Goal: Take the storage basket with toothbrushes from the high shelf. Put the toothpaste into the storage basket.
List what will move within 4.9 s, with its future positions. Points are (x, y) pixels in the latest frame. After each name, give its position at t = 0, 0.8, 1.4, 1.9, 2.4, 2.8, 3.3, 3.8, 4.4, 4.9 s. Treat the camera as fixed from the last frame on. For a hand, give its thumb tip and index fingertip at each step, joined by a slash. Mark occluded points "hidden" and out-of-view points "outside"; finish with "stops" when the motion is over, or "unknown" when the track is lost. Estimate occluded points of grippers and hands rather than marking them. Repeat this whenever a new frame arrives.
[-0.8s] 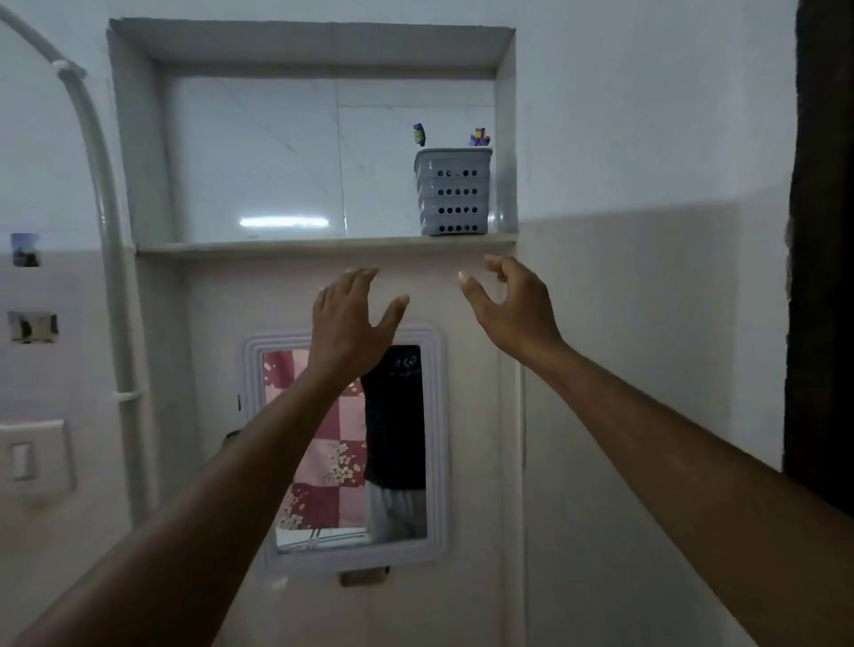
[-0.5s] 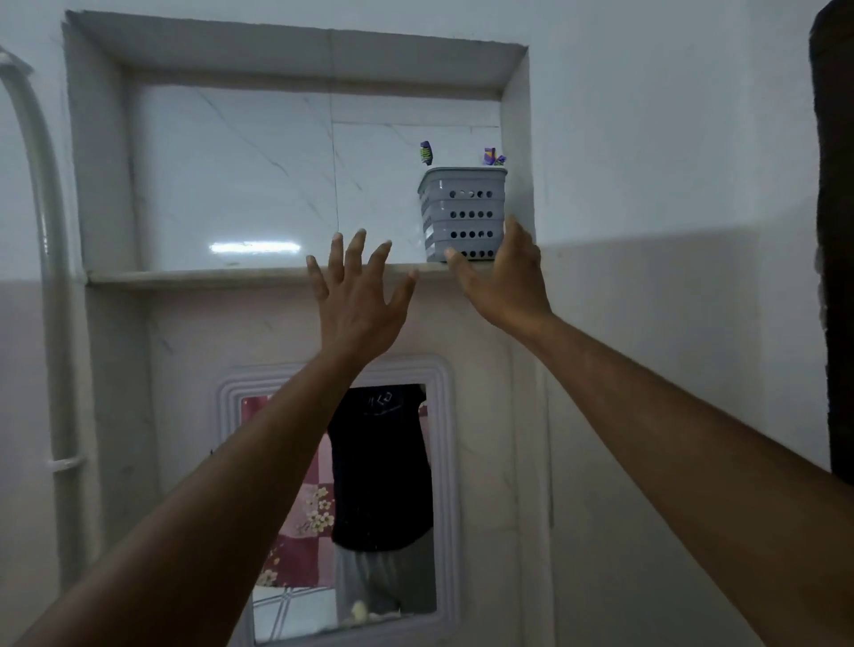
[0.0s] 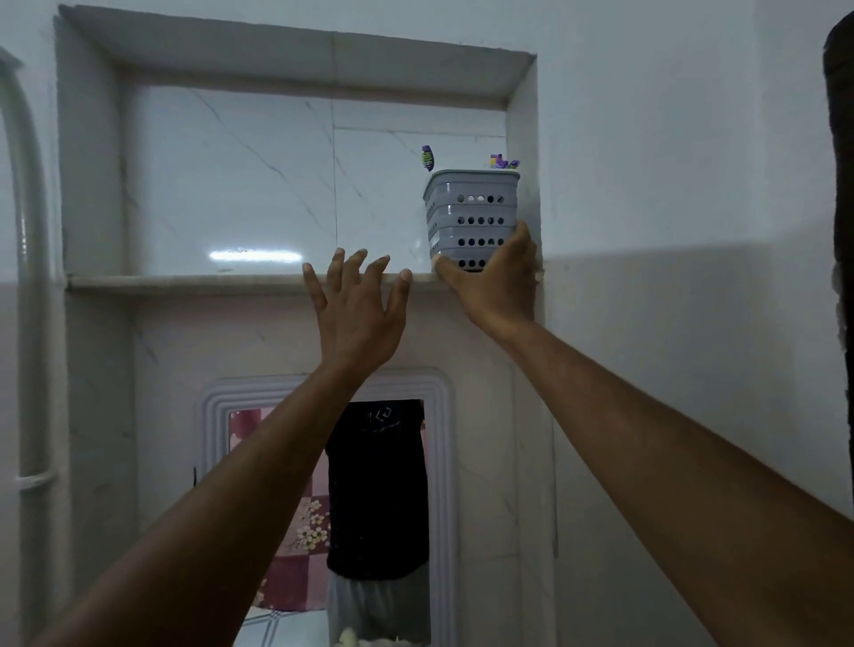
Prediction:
gray storage basket with toothbrushes: (472, 220) (502, 564) outside outside outside outside outside outside outside outside
left hand: (404, 273)/(385, 258) (409, 575)/(380, 535) outside outside outside outside outside outside outside outside
right hand: (433, 258)/(513, 225) (462, 575)/(538, 493) outside outside outside outside outside outside outside outside

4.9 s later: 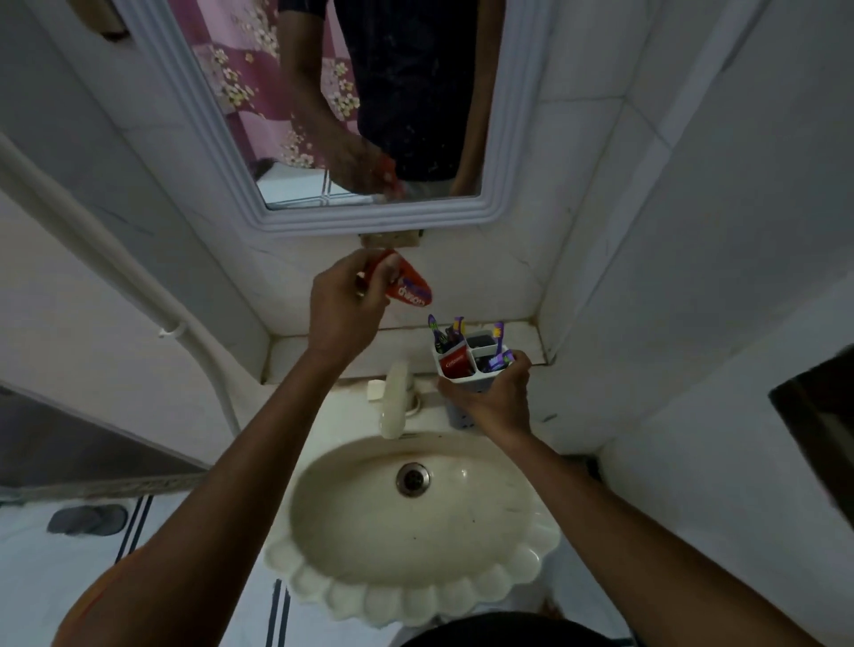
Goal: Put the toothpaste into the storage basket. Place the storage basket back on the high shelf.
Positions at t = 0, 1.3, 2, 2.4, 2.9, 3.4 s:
gray storage basket with toothbrushes: (472, 372) (476, 376) (525, 255) outside hidden hidden
red and purple toothpaste tube with white cap: (455, 362) (461, 368) (509, 213) hidden hidden hidden
orange-red toothpaste tube: (402, 280) (481, 332) (542, 162) hidden hidden hidden
left hand: (389, 259)/(390, 257) (427, 309)/(429, 316) (418, 238)/(396, 210) outside unknown
right hand: (435, 384)/(499, 351) (440, 394)/(505, 351) (480, 258)/(578, 205) outside unknown

